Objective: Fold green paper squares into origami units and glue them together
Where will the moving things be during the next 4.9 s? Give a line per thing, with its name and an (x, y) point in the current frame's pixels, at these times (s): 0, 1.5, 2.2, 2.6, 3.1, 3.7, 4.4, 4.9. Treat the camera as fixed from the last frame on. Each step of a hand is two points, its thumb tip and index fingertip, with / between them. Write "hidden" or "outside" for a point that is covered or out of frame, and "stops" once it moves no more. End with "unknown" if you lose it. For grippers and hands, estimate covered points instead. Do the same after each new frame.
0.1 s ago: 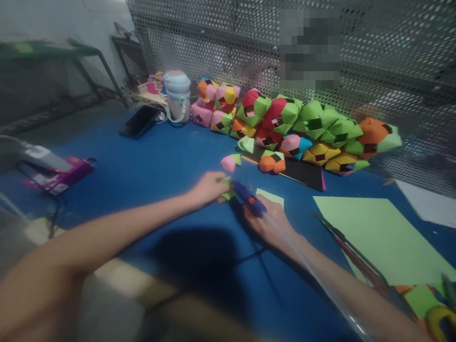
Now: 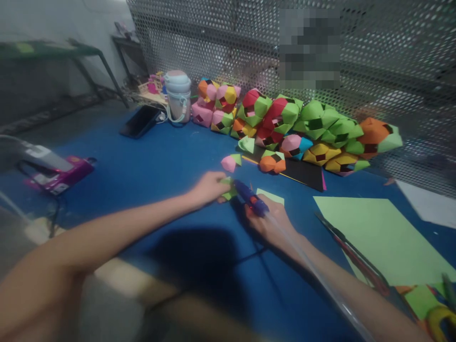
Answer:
blue hot glue gun: (249, 198) (256, 192) (251, 193) (254, 193) (254, 187) (256, 193) stops
bright green origami unit: (229, 189) (228, 187) (227, 189) (228, 189) (229, 192) (240, 224) (242, 234) (242, 237)
left hand: (228, 189)/(227, 190) (227, 189)/(227, 188) (228, 191)/(228, 191) (228, 191)/(227, 190) (231, 196)/(231, 194) (239, 226)/(238, 227) (245, 223)/(241, 226) (247, 225)/(244, 228)
right hand: (247, 209)/(249, 213) (249, 201)/(254, 211) (248, 203)/(251, 210) (249, 202)/(251, 210) (247, 193)/(248, 194) (259, 227)/(260, 225) (251, 225)/(247, 226) (255, 226)/(245, 231)

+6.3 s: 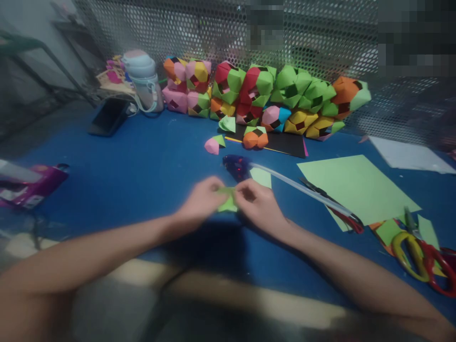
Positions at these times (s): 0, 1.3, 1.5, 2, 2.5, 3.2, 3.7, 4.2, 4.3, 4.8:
blue hot glue gun: (237, 167) (234, 177) (232, 179) (233, 180) (236, 180) (235, 177) (237, 169) stops
bright green origami unit: (228, 199) (210, 174) (210, 174) (211, 175) (210, 173) (211, 175) (210, 174) (219, 187) (224, 194) (234, 204)
left hand: (229, 194)/(223, 195) (211, 173)/(209, 171) (211, 173)/(209, 170) (212, 173)/(209, 171) (211, 173)/(209, 171) (211, 174)/(209, 172) (214, 175)/(209, 171) (224, 187)/(218, 185) (229, 192)/(222, 191) (235, 195)/(231, 199)
right hand: (235, 194)/(236, 197) (232, 186)/(235, 189) (232, 188)/(234, 189) (233, 187)/(235, 191) (234, 187)/(235, 190) (233, 187)/(235, 190) (234, 174)/(237, 178) (250, 193)/(255, 201) (243, 197)/(245, 198) (240, 197)/(239, 197)

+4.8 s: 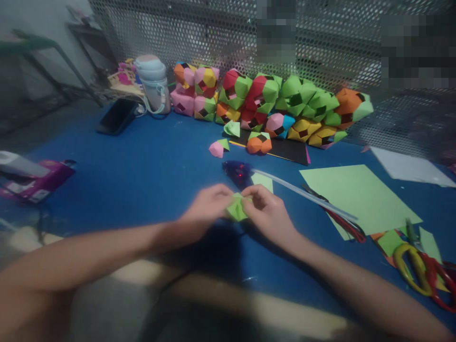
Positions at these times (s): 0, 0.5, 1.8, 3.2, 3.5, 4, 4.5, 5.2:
blue hot glue gun: (239, 173) (239, 173) (239, 173) (240, 182) stops
bright green origami unit: (237, 207) (236, 212) (231, 201) (214, 176) stops
left hand: (238, 198)/(234, 202) (238, 200)/(235, 204) (239, 197)/(230, 198) (214, 177)/(214, 172) stops
right hand: (244, 200)/(242, 201) (247, 202)/(238, 205) (239, 201)/(240, 201) (237, 190)/(240, 193) stops

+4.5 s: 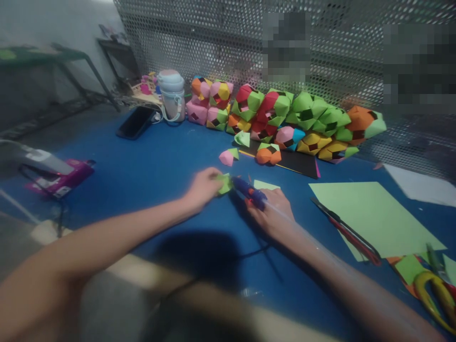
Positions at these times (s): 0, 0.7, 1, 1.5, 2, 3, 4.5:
blue hot glue gun: (250, 193) (252, 192) (252, 191) (253, 190) (249, 180) stops
bright green origami unit: (224, 183) (225, 184) (225, 183) (224, 182) (230, 191) (242, 210) (241, 207)
left hand: (224, 184)/(224, 180) (224, 184)/(224, 181) (224, 184)/(224, 180) (223, 184)/(223, 179) (232, 194)/(229, 187) (243, 201)/(239, 204) (242, 200)/(237, 203)
right hand: (248, 199)/(249, 205) (248, 199)/(251, 205) (248, 199)/(252, 205) (248, 197)/(253, 205) (248, 186)/(251, 190) (251, 206)/(246, 204) (250, 201)/(246, 206)

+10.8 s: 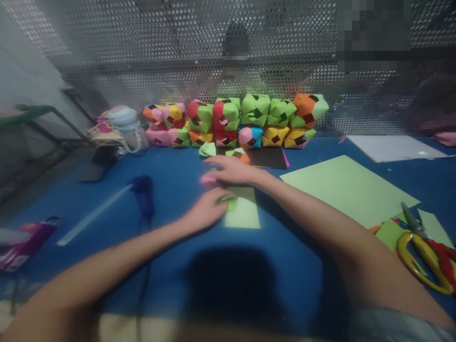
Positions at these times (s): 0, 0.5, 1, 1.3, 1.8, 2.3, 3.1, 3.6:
bright green origami unit: (230, 202) (233, 193) (243, 173) stops
small pale green paper square: (244, 209) (244, 209) (244, 209) (249, 219) (259, 223) (262, 221) (267, 251) (251, 214)
left hand: (227, 204)/(235, 198) (231, 200)/(233, 181) (240, 230)/(242, 217) (240, 231)/(244, 228) (238, 220)/(241, 218) (236, 213)/(232, 228) (244, 224)/(242, 232) unknown
right hand: (208, 175)/(202, 163) (241, 188)/(235, 189) (256, 170)/(253, 168) (254, 211)/(252, 200) (272, 219)/(268, 223) (274, 215)/(269, 212) (249, 225)/(247, 220) (266, 224)/(258, 223)

